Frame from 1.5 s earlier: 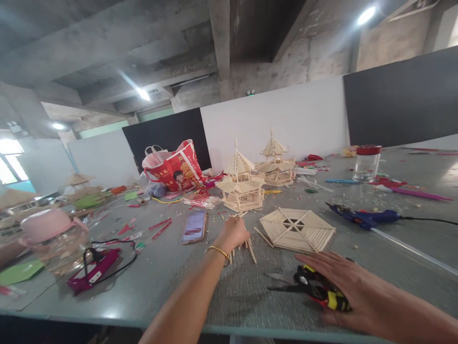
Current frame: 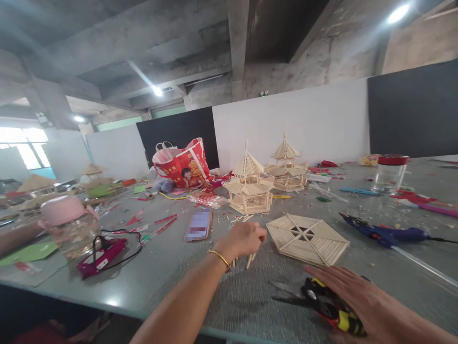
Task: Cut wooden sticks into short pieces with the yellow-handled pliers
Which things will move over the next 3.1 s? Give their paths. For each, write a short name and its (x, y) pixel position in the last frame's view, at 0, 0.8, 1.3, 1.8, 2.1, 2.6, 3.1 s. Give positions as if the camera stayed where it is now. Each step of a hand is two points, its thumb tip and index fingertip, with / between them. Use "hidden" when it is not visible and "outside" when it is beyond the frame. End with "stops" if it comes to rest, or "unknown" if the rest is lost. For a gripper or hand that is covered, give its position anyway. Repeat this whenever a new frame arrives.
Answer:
left hand: (257, 238)/(262, 242) (237, 224)/(239, 227) (241, 221)/(242, 212) (244, 201)/(241, 203) (247, 201)/(244, 204) (236, 202)/(234, 203) (240, 222)/(241, 226)
right hand: (333, 327)/(306, 273) (335, 322)/(308, 271) (329, 323)/(306, 267) (328, 305)/(305, 275) (330, 294)/(310, 274) (336, 304)/(303, 279) (337, 333)/(306, 282)

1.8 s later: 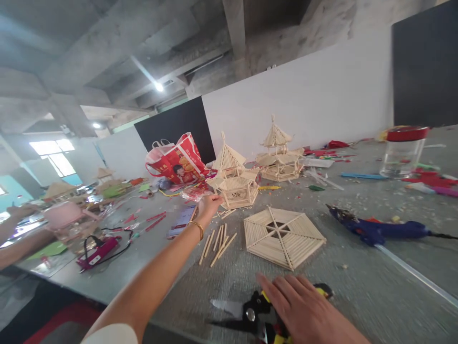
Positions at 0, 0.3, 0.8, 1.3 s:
left hand: (223, 199)/(222, 200) (227, 197)/(225, 201) (215, 200)/(215, 201) (215, 221)/(217, 225)
right hand: (277, 312)/(258, 280) (275, 303)/(259, 281) (287, 311)/(257, 283) (280, 341)/(258, 287)

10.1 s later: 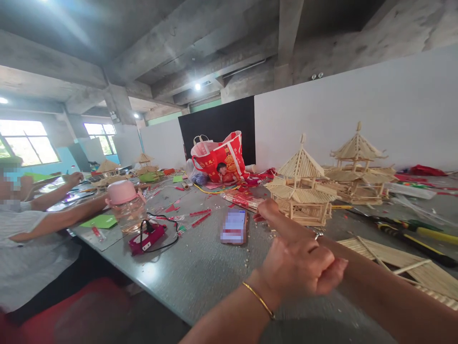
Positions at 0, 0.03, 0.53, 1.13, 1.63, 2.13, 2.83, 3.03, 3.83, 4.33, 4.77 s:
bunch of red-wrapped chopsticks: (243, 202) (243, 202) (262, 209) (308, 229) (244, 308) (208, 257) stops
red chopstick wrapper: hidden hidden hidden (351, 270) (327, 260) (299, 239) (339, 289) outside outside outside outside
left hand: (342, 264)/(321, 269) (341, 264)/(321, 268) (314, 243)/(307, 235) (322, 236)/(323, 233) (228, 299)/(246, 286) (197, 255)/(217, 246) (331, 247)/(339, 275) (420, 322)/outside outside outside outside

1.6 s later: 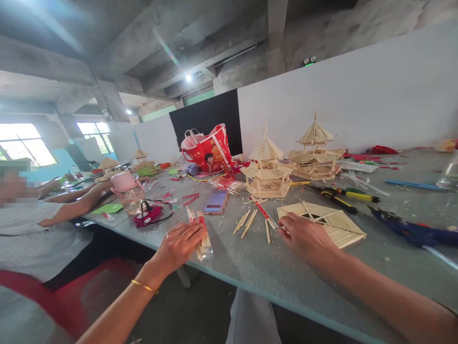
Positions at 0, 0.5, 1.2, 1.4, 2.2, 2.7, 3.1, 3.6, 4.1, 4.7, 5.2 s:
bunch of red-wrapped chopsticks: (200, 234) (190, 222) stops
red chopstick wrapper: (266, 215) (257, 207) (255, 222) (266, 257) (266, 248) (255, 257) (251, 260) (239, 273) (256, 265) (247, 275) (254, 264)
left hand: (195, 236)/(208, 230) (183, 222)/(198, 216) (251, 199)/(256, 215) (275, 224)/(275, 244) (277, 237)/(273, 255) (259, 260)/(257, 279) (247, 276)/(245, 293) (229, 298)/(232, 312) (253, 290)/(255, 306) (239, 300)/(242, 316) (241, 294)/(243, 309)
right hand: (281, 227)/(282, 231) (259, 214)/(265, 217) (261, 217)/(265, 229) (278, 203)/(280, 218) (278, 207)/(270, 214) (271, 214)/(272, 224) (269, 217)/(271, 226) (261, 226)/(266, 234) (269, 217)/(271, 226) (266, 225)/(269, 231) (288, 196)/(288, 206)

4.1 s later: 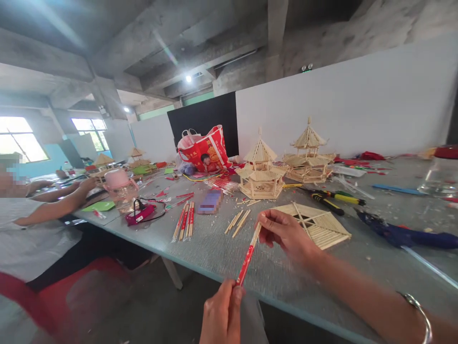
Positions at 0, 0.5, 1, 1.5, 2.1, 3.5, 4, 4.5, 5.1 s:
red chopstick wrapper: (245, 263) (236, 273) (244, 262) hidden hidden hidden hidden hidden hidden
long wooden chopstick: hidden hidden (268, 221) (263, 204) (253, 211) (245, 201) stops
long wooden chopstick: hidden hidden (270, 218) (263, 207) (256, 215) (271, 202) (287, 196) (278, 199) (272, 196)
short wooden stick: hidden hidden hidden hidden hidden (266, 203) (273, 212) (270, 215) (266, 207)
left hand: (241, 287)/(243, 302) (227, 297)/(230, 313) (230, 291)/(232, 307) unknown
right hand: (258, 216)/(261, 225) (256, 223)/(259, 229) (277, 195)/(277, 206) (261, 180)/(267, 192) (236, 196)/(239, 194) (274, 188)/(278, 195) unknown

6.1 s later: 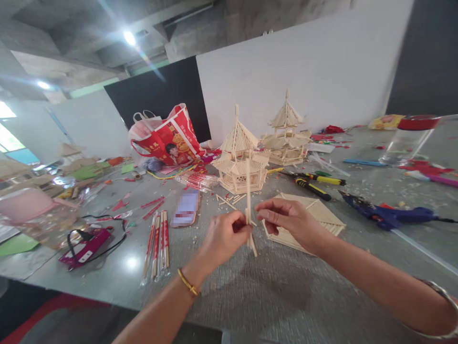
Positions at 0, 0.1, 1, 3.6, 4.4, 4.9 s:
yellow-handled pliers: (311, 182) (311, 182) (311, 182) (327, 155) (327, 207) (326, 249)
long wooden chopstick: (248, 201) (232, 197) (226, 195) (239, 199) (238, 199) (245, 228)
short wooden stick: (248, 226) (234, 223) (240, 220) (237, 222) (238, 225) (244, 258)
left hand: (250, 227)/(248, 233) (237, 223)/(236, 230) (248, 224)/(247, 226) (236, 226)/(238, 233) (239, 227)/(240, 233) (253, 269)/(248, 260)
right hand: (260, 212)/(257, 213) (261, 210)/(259, 213) (253, 233)/(250, 242) (318, 170)/(315, 171) unknown

